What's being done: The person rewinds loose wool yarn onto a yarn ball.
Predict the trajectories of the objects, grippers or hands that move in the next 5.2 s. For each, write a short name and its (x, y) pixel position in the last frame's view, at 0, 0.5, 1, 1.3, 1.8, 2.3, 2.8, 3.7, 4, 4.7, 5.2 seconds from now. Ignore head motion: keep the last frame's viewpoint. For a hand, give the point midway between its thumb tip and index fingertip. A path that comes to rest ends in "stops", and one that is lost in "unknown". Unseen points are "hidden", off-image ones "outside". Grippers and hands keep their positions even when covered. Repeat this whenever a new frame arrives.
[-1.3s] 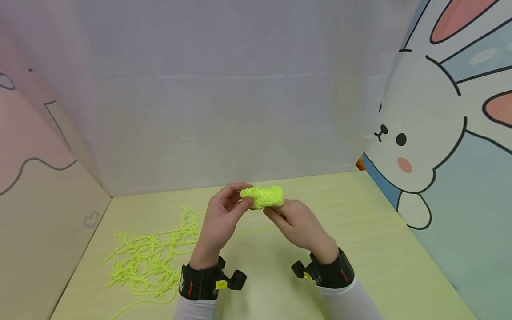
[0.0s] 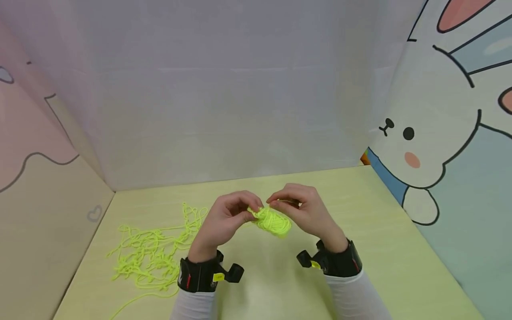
neon yellow yarn ball: (271, 221) (268, 200) (257, 189) (261, 203) (270, 223) (265, 202) (258, 187) (269, 220) (266, 219) (259, 184) (273, 195)
left hand: (256, 215) (253, 198) (245, 190) (247, 196) (255, 212) (248, 194) (242, 184) (255, 209) (249, 209) (244, 187) (264, 196)
right hand: (270, 206) (262, 210) (268, 221) (280, 215) (274, 208) (265, 215) (265, 226) (278, 214) (272, 210) (253, 219) (262, 229)

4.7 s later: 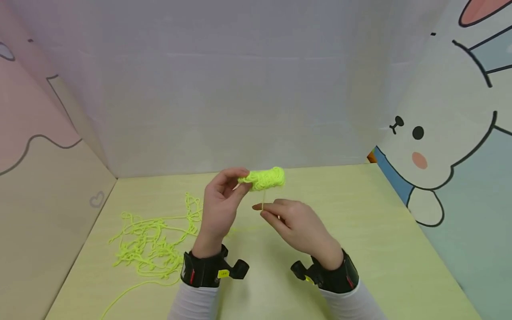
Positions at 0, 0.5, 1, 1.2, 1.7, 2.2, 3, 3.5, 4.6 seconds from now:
neon yellow yarn ball: (265, 179) (278, 190) (283, 220) (284, 223) (276, 199) (273, 191) (285, 226) (280, 208) (269, 197)
left hand: (249, 181) (269, 190) (273, 212) (270, 213) (258, 194) (263, 188) (274, 215) (263, 199) (256, 194)
right hand: (257, 213) (265, 224) (282, 204) (280, 204) (264, 213) (264, 219) (282, 207) (279, 215) (279, 208)

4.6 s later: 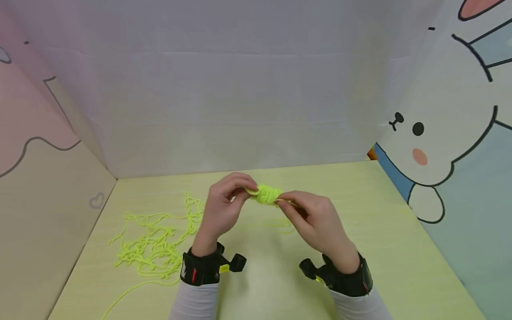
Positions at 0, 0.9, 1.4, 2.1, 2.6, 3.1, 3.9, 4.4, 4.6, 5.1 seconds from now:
neon yellow yarn ball: (267, 195) (274, 218) (267, 190) (269, 190) (279, 207) (287, 195) (275, 184) (261, 176) (268, 180) (279, 204)
left hand: (254, 192) (257, 208) (247, 184) (255, 186) (264, 197) (271, 177) (270, 176) (256, 167) (266, 173) (281, 198)
right hand: (277, 205) (273, 203) (264, 210) (275, 207) (281, 196) (290, 182) (282, 190) (275, 220) (276, 214) (288, 195)

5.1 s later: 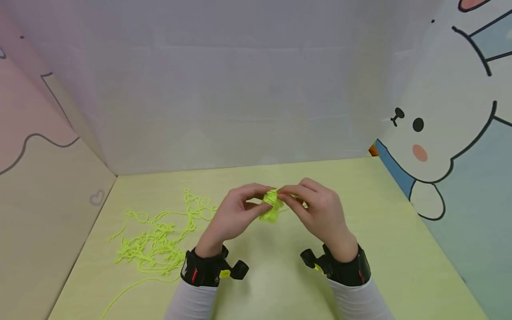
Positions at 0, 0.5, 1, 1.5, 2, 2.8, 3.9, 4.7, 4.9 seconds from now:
neon yellow yarn ball: (271, 205) (272, 205) (252, 179) (264, 184) (265, 193) (270, 207) (252, 178) (276, 203) (278, 202)
left hand: (273, 200) (270, 201) (249, 176) (264, 183) (265, 194) (268, 210) (251, 178) (276, 201) (280, 202)
right hand: (278, 197) (280, 191) (265, 205) (266, 211) (269, 204) (275, 193) (256, 221) (278, 189) (279, 188)

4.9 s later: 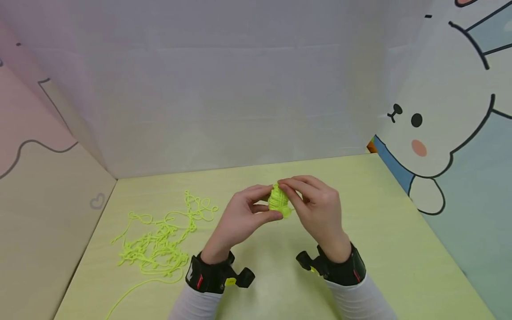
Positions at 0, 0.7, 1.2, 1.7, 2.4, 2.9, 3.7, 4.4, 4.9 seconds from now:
neon yellow yarn ball: (279, 201) (270, 193) (251, 175) (255, 188) (266, 210) (253, 188) (247, 178) (266, 206) (257, 196)
left hand: (281, 201) (269, 198) (250, 179) (256, 191) (263, 213) (251, 190) (246, 180) (261, 207) (254, 197)
right hand: (279, 187) (275, 192) (260, 216) (274, 199) (273, 195) (262, 207) (267, 209) (275, 193) (266, 211)

